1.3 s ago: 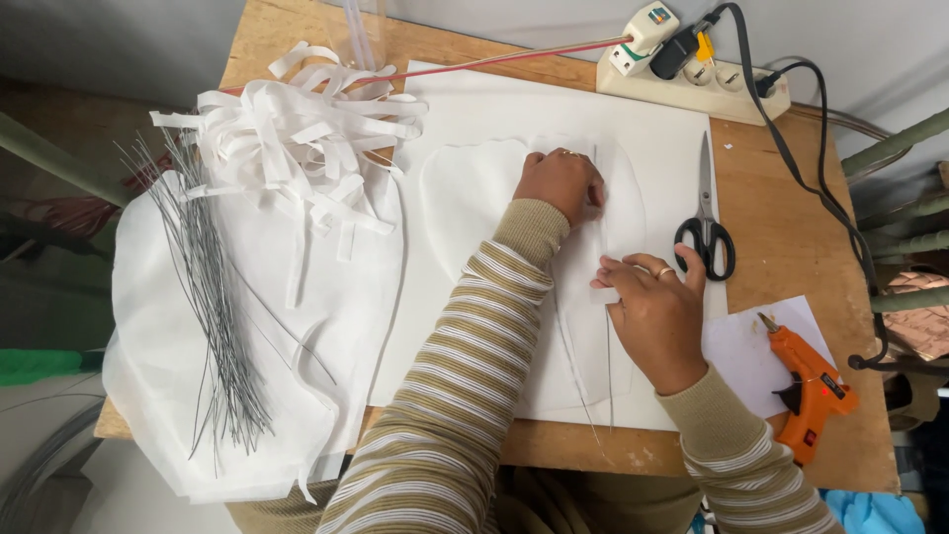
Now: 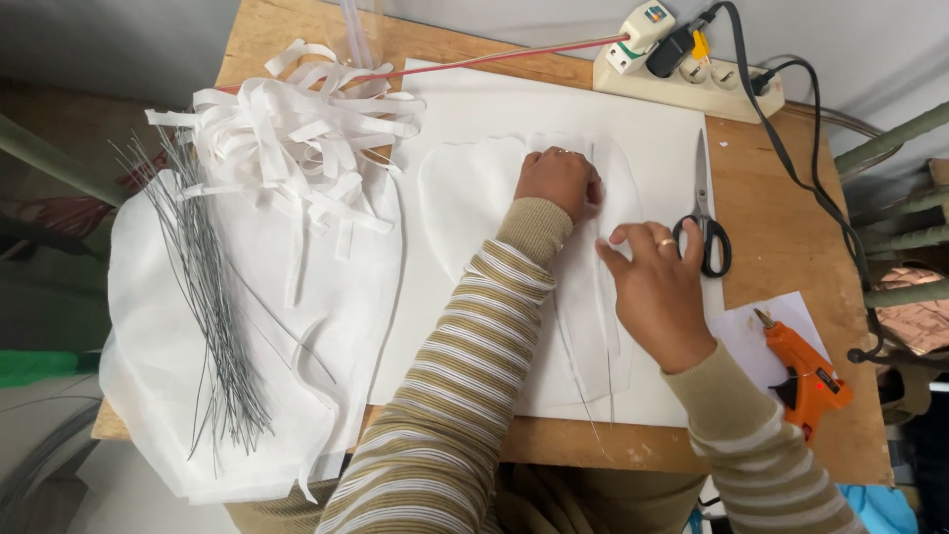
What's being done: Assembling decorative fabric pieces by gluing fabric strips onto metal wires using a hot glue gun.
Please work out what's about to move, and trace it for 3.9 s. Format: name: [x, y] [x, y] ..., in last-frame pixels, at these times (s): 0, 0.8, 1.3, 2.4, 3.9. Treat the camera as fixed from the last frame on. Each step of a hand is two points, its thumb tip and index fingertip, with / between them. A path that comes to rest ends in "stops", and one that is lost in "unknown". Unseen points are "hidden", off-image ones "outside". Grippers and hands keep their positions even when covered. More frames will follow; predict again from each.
white fabric strip: [602, 258] [601, 259] [598, 256] [594, 258] [604, 329]
left hand: [591, 208]/[590, 204] [590, 211]/[593, 201] [588, 208]/[592, 198] [588, 189]/[589, 200] [588, 341]/[620, 324]
right hand: [626, 268]/[603, 252] [632, 268]/[604, 241] [626, 292]/[604, 270] [611, 308]/[596, 289] [795, 411]/[796, 423]

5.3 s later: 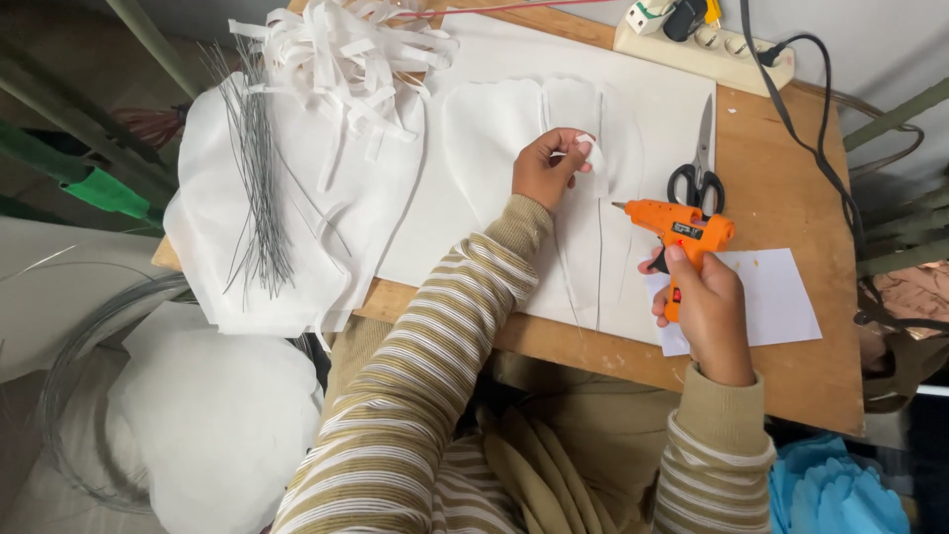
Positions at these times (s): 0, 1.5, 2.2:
orange hot glue gun: [687, 231] [667, 220] [663, 228]
right hand: [674, 242]/[656, 254] [656, 238]/[641, 255] [651, 249]/[640, 271]

